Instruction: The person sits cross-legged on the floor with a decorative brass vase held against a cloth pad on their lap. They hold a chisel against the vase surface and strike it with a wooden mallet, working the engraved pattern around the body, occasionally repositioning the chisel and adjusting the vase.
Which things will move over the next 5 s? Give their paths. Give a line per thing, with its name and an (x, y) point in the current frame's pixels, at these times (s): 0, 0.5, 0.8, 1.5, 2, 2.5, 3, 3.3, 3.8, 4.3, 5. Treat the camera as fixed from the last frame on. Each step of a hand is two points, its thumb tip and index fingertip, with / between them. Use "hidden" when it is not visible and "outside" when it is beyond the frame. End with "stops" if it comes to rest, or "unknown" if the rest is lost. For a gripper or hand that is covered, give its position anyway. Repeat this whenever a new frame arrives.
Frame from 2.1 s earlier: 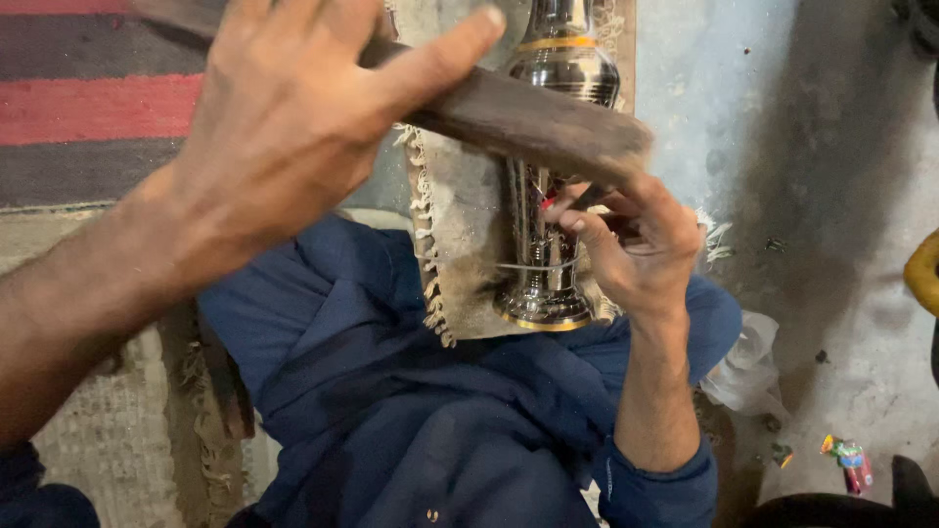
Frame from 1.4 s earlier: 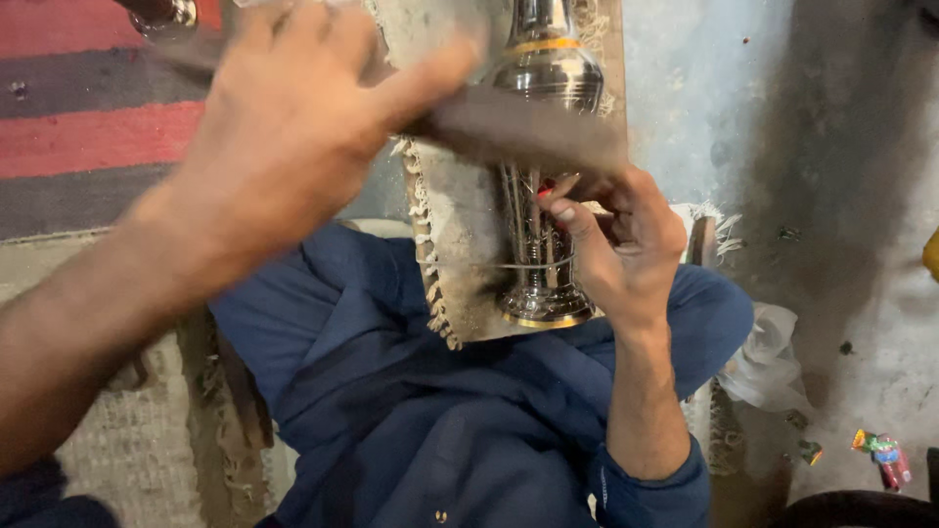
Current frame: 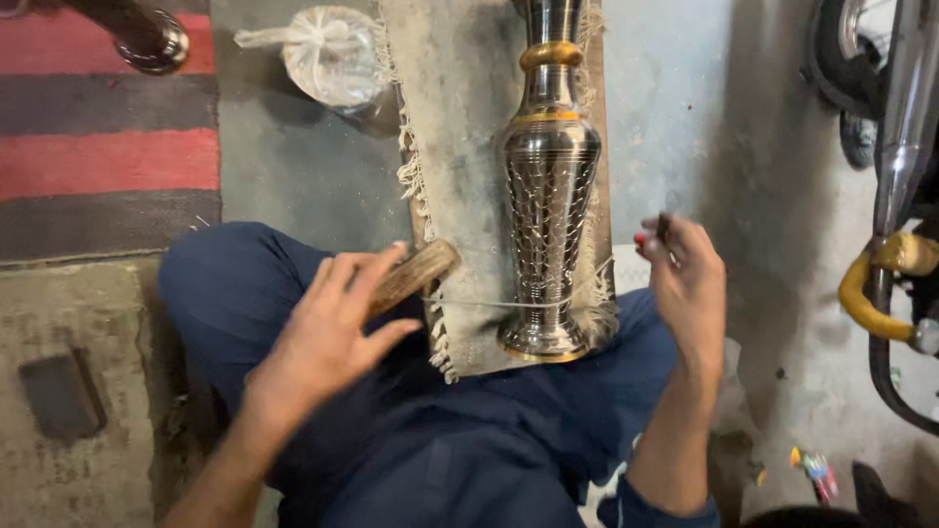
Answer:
wooden mallet stick: (374, 296) (353, 316) (353, 316) (295, 180) (459, 113) (530, 82) (541, 79) (453, 77) (493, 71) (459, 50) (388, 64)
dark metal chisel: (665, 239) (666, 231) (644, 185) (606, 165) (601, 161) (598, 163) (597, 166) (592, 169) (595, 167) (592, 166) (617, 152)
left hand: (410, 334)/(399, 253) (524, 350)/(581, 331) (519, 361)/(571, 326) (382, 260)/(359, 191) (407, 169)/(454, 67) (431, 116)/(533, 16) (437, 125)/(543, 6) (436, 69)/(550, 18) (432, 55)/(542, 8) (439, 57)/outside (401, 79)/(487, 26)
right hand: (653, 238)/(652, 226) (661, 234)/(676, 203) (629, 195)/(650, 157) (586, 172)/(618, 131) (579, 173)/(609, 134) (575, 176)/(611, 137) (575, 177)/(610, 139) (577, 177)/(605, 141) (575, 183)/(606, 139) (579, 180)/(608, 132) (594, 160)/(626, 118)

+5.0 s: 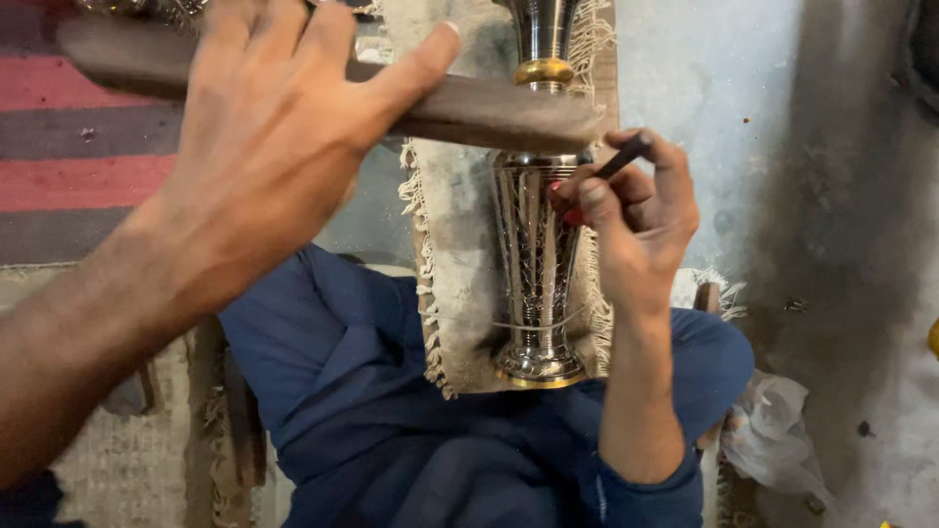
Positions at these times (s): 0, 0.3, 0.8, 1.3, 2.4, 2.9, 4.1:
wooden mallet stick: (335, 88) (400, 140) (464, 105) (402, 154) (487, 102) (395, 105) (413, 138)
dark metal chisel: (609, 169) (576, 192) (582, 196) (576, 204) (579, 205) (577, 204) (584, 207)
left hand: (364, 102)/(429, 48) (445, 238)/(439, 155) (393, 182)/(427, 61) (392, 151)/(461, 80) (389, 129)/(461, 75) (395, 97)/(470, 49) (424, 231)/(409, 161)
right hand: (586, 178)/(617, 134) (568, 208)/(577, 159) (565, 211)/(592, 169) (563, 212)/(588, 174) (571, 216)/(584, 183) (566, 214)/(580, 174) (564, 223)/(591, 178)

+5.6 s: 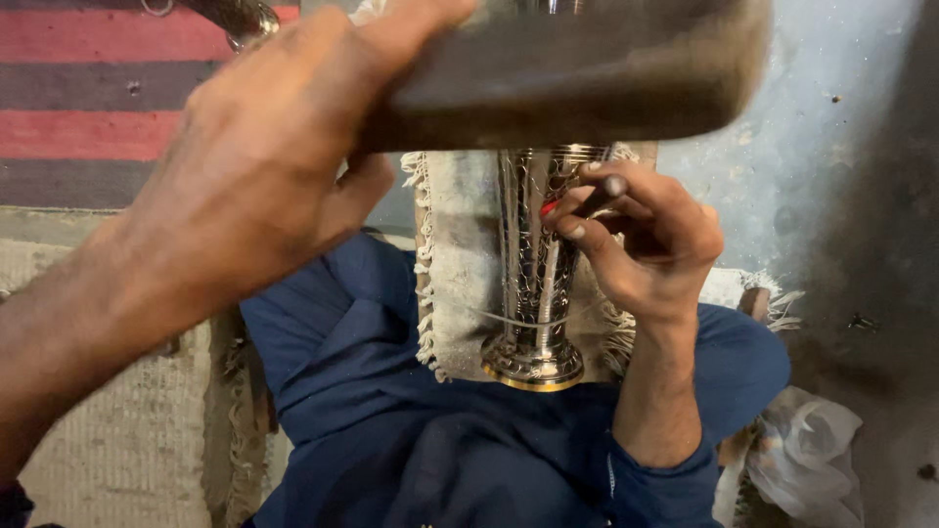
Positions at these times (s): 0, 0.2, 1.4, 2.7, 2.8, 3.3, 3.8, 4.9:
wooden mallet stick: (491, 85) (488, 72) (467, 85) (487, 100) (501, 74) (428, 127) (424, 128) (535, 60)
left hand: (382, 145)/(449, 0) (382, 139)/outside (370, 126)/outside (391, 165)/(455, 45) (396, 161)/(476, 23) (393, 134)/(505, 44) (397, 148)/(516, 46) (411, 98)/(540, 9)
right hand: (567, 211)/(598, 173) (572, 214)/(594, 173) (581, 202)/(601, 162) (575, 222)/(608, 183) (579, 219)/(610, 181) (570, 225)/(601, 184) (573, 226)/(596, 195) (570, 228)/(585, 184)

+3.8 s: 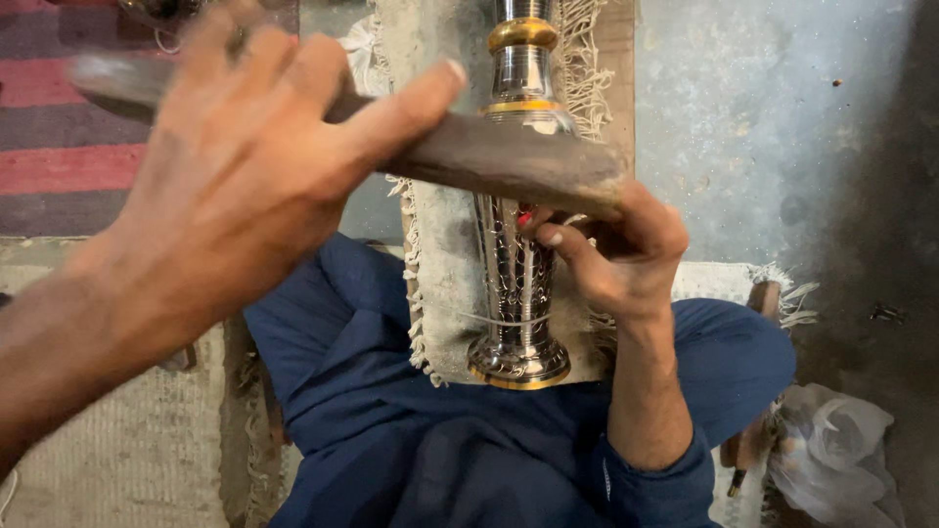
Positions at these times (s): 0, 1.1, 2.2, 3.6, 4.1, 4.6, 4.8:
wooden mallet stick: (359, 132) (450, 60) (360, 234) (364, 294) stops
dark metal chisel: (565, 217) (557, 212) (654, 217) (341, 385) (125, 404) (146, 387) (145, 361)
left hand: (355, 156)/(449, 50) (360, 107)/(460, 14) (349, 289)/(358, 220) (319, 388)/(343, 384) (124, 381)/(117, 363) (155, 368)/(143, 345) (162, 366)/(146, 334)
right hand: (550, 224)/(568, 191) (546, 226)/(555, 181) (628, 223)/(662, 191) (345, 381)/(347, 371) (321, 460)/(317, 455) (325, 447)/(328, 455) (316, 442)/(316, 456)

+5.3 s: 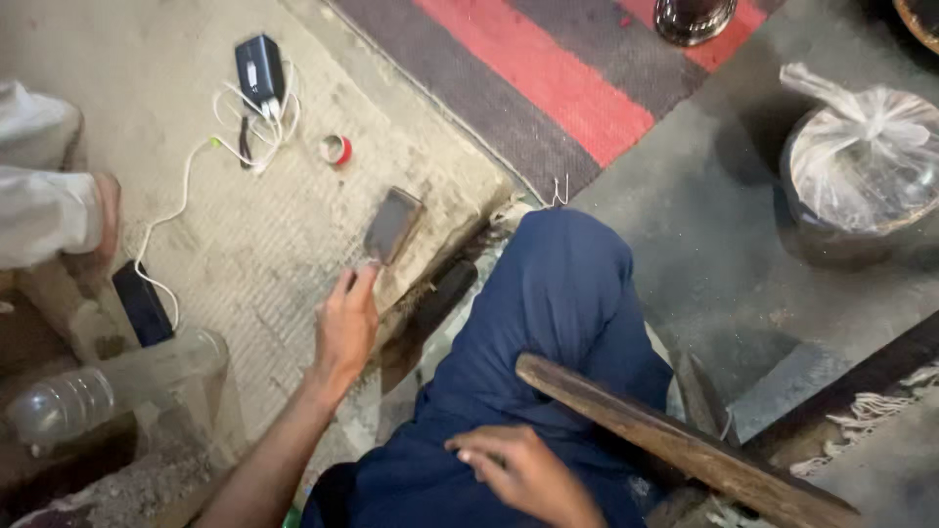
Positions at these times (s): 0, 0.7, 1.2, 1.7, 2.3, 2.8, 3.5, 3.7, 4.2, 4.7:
wooden mallet stick: (682, 444) (669, 456) (519, 462) (509, 465) (511, 466) (507, 471) (513, 469) (507, 470) (514, 465) (515, 472)
dark metal chisel: (357, 286) (375, 242) (360, 281) (372, 255) (369, 263) (384, 237) (366, 266) (380, 238) (365, 277) (369, 266)
left hand: (373, 250)/(383, 214) (377, 249)/(394, 210) (377, 245)/(383, 214) (383, 259)/(395, 219) (383, 267)/(395, 226) (384, 262)/(396, 219) (385, 258)/(395, 223) (383, 253)/(397, 213) (379, 257)/(390, 212) (383, 263)/(397, 227)
right hand: (456, 459)/(443, 448) (541, 446)/(531, 394) (429, 470)/(432, 434) (429, 480)/(435, 438) stops

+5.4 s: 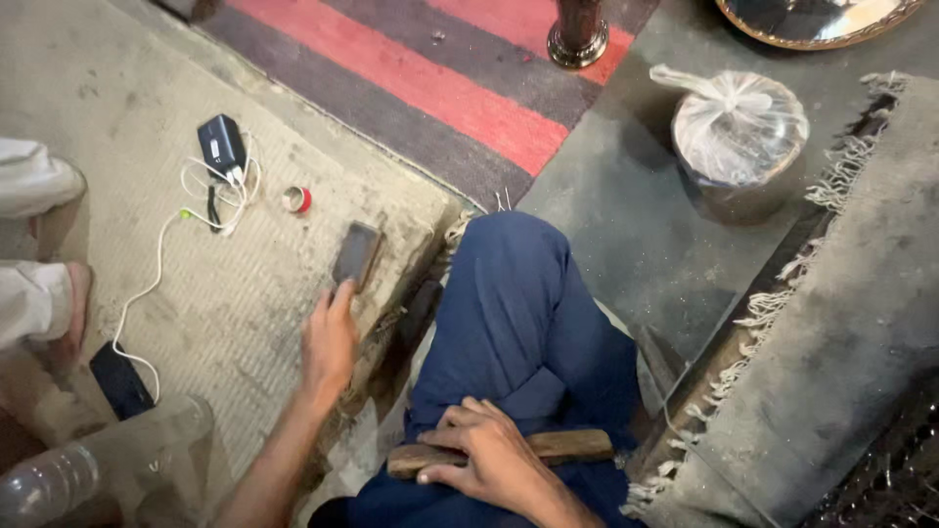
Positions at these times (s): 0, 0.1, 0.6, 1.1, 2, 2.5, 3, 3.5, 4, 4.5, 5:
wooden mallet stick: (500, 453) (494, 455) (498, 454) (493, 461) (492, 520) outside (490, 430) (483, 402) (648, 321) outside outside
dark metal chisel: (336, 302) (347, 267) (344, 270) hidden hidden outside outside outside outside outside outside
left hand: (343, 288)/(356, 247) (351, 283)/(360, 244) (351, 265)/(357, 234) (298, 306)/(294, 267) (338, 376)/(340, 358) outside (494, 467)/(516, 419) (480, 422)/(481, 379) (647, 416)/(676, 338) outside outside
right hand: (424, 481)/(422, 444) (423, 484)/(419, 446) (423, 487)/(423, 442) (419, 494)/(417, 438) outside/(465, 496) outside outside outside outside outside outside

